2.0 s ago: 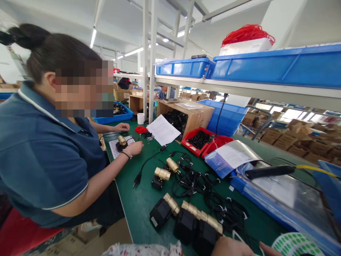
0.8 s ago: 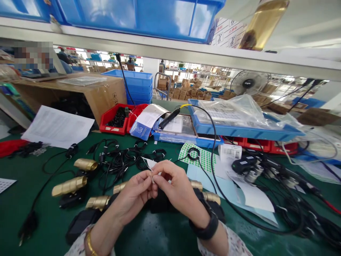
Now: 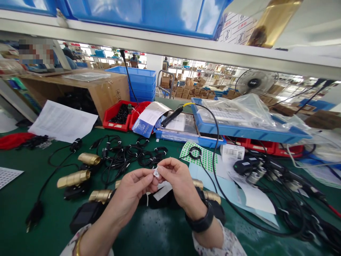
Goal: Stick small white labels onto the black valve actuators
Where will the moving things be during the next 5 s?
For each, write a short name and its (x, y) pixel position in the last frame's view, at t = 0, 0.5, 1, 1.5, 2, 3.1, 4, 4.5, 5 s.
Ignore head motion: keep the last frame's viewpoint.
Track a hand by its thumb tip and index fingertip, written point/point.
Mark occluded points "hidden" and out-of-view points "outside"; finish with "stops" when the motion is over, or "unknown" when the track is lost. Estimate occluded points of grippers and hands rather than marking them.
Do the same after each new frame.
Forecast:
black valve actuator with brass valve: (119, 198) (119, 198) (119, 198) (119, 198) (119, 198) (119, 198) (119, 198) (119, 195) (112, 187)
small white label: (157, 174) (153, 185) (160, 220) (157, 220) (155, 221) (158, 213) (183, 197) (160, 171) (112, 187)
left hand: (155, 175)/(158, 178) (155, 185)/(157, 189) (156, 214)/(156, 221) (151, 216)/(154, 222) (155, 214)/(155, 223) (155, 209)/(156, 220) (138, 229)/(138, 229) (124, 182)/(129, 181) (123, 165)/(120, 177)
right hand: (158, 168)/(159, 168) (156, 184)/(155, 185) (156, 215)/(161, 223) (152, 216)/(157, 224) (150, 216)/(156, 218) (152, 213)/(155, 209) (182, 200)/(185, 194) (157, 171)/(158, 170) (116, 183)/(112, 188)

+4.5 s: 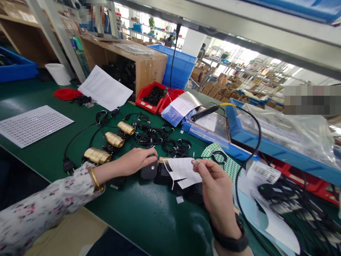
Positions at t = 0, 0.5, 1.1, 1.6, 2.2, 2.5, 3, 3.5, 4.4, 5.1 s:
white label sheet: (183, 171) (183, 171) (183, 171) (183, 171) (202, 159) (186, 166) (181, 162) (183, 170) (179, 162) (178, 157)
black valve actuator with brass valve: (149, 169) (146, 161) (148, 160) (149, 168) (150, 185) stops
small white label: (195, 164) (147, 161) (149, 164) (152, 196) stops
left hand: (157, 160)/(158, 161) (158, 145)/(151, 155) (159, 146)/(153, 156) (159, 158)/(158, 160) (180, 148)/(177, 138) (197, 148)/(191, 143) (192, 145)/(185, 141) (192, 144)/(184, 142) (193, 141)/(186, 137) (197, 139)/(191, 139)
right hand: (196, 163)/(195, 163) (151, 159)/(148, 162) (154, 161)/(150, 165) (162, 173)/(166, 153) (210, 151)/(206, 160) (215, 138)/(203, 142) (193, 140)/(193, 145) (196, 139)/(194, 143) (194, 133)/(192, 134) (194, 144)/(195, 138)

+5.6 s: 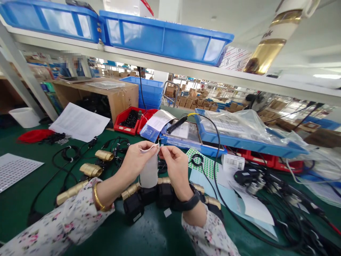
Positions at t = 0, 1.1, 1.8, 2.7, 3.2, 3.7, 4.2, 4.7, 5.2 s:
white label sheet: (149, 169) (163, 169) (165, 180) (167, 189) (166, 190) (174, 170) (191, 171) stops
small white label: hidden hidden hidden hidden (170, 167) (162, 150) (165, 160) (164, 164) (167, 151)
left hand: (159, 148)/(157, 151) (157, 138)/(152, 124) (171, 160)/(169, 161) (173, 168)/(169, 169) (174, 168)/(170, 168) (166, 150)/(162, 151) (167, 157)/(164, 161) (165, 161)/(164, 164) (162, 151)/(161, 143)
right hand: (164, 148)/(162, 147) (170, 152)/(169, 153) (173, 162)/(168, 164) (172, 167)/(171, 171) (176, 168)/(175, 172) (175, 151)/(172, 150) (170, 154)/(167, 160) (166, 159)/(165, 164) (172, 158)/(169, 161)

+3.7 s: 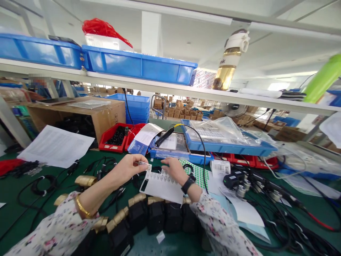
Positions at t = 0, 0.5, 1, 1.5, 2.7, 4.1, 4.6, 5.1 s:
small white label: (148, 167) (149, 178) (148, 183) (151, 168) (152, 175) hidden (131, 197) (140, 187)
left hand: (151, 167)/(148, 168) (151, 175)/(149, 179) (149, 180)/(148, 183) (146, 169)/(145, 161) (152, 175)/(156, 180) unknown
right hand: (162, 166)/(159, 166) (152, 172)/(152, 178) (149, 177)/(149, 182) (156, 175)/(153, 179) (158, 185)/(154, 190) (130, 215)/(141, 186) (133, 200)/(135, 198) (144, 190)/(142, 200)

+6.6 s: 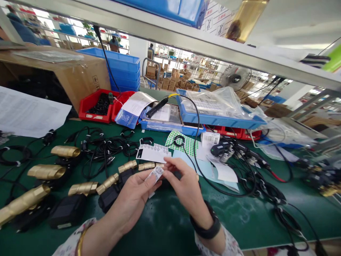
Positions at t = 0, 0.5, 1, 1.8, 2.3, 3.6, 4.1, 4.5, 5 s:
black valve actuator with brass valve: (142, 184) (142, 184) (144, 166) (143, 161) (144, 162) hidden hidden hidden (124, 195)
black valve actuator with brass valve: (161, 177) (161, 177) (161, 177) hidden hidden hidden (131, 182) (128, 186) (122, 161)
small white label: (157, 173) (173, 173) (187, 161) (138, 162) (139, 162) hidden hidden hidden hidden
left hand: (155, 170)/(162, 168) (151, 170)/(157, 165) (147, 164)/(152, 150) (147, 151)/(149, 143) (147, 151)/(149, 143) (141, 170)/(151, 158) (134, 193)/(134, 170) (133, 180)/(133, 169) (130, 148)/(132, 153)
right hand: (165, 172)/(163, 162) (181, 174)/(176, 179) (189, 164)/(190, 163) (142, 163)/(139, 165) (144, 161)/(140, 164) (147, 162)/(147, 161) unknown

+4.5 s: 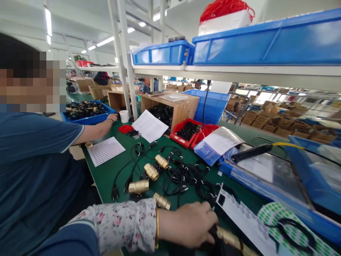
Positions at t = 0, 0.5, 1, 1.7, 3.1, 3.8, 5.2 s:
white label sheet: (244, 219) (244, 219) (244, 219) (244, 219) (244, 219) (244, 219) (255, 202)
black valve actuator with brass valve: (205, 240) (200, 199) (200, 199) (203, 209) (223, 255) stops
black valve actuator with brass valve: outside outside outside outside (268, 255) (266, 254) outside
left hand: (214, 239)/(213, 220) (215, 191)/(211, 196) (214, 190)/(211, 196) (212, 198)/(213, 199) (283, 244)/(281, 252) (280, 242)/(278, 253) (284, 202)/(275, 193)

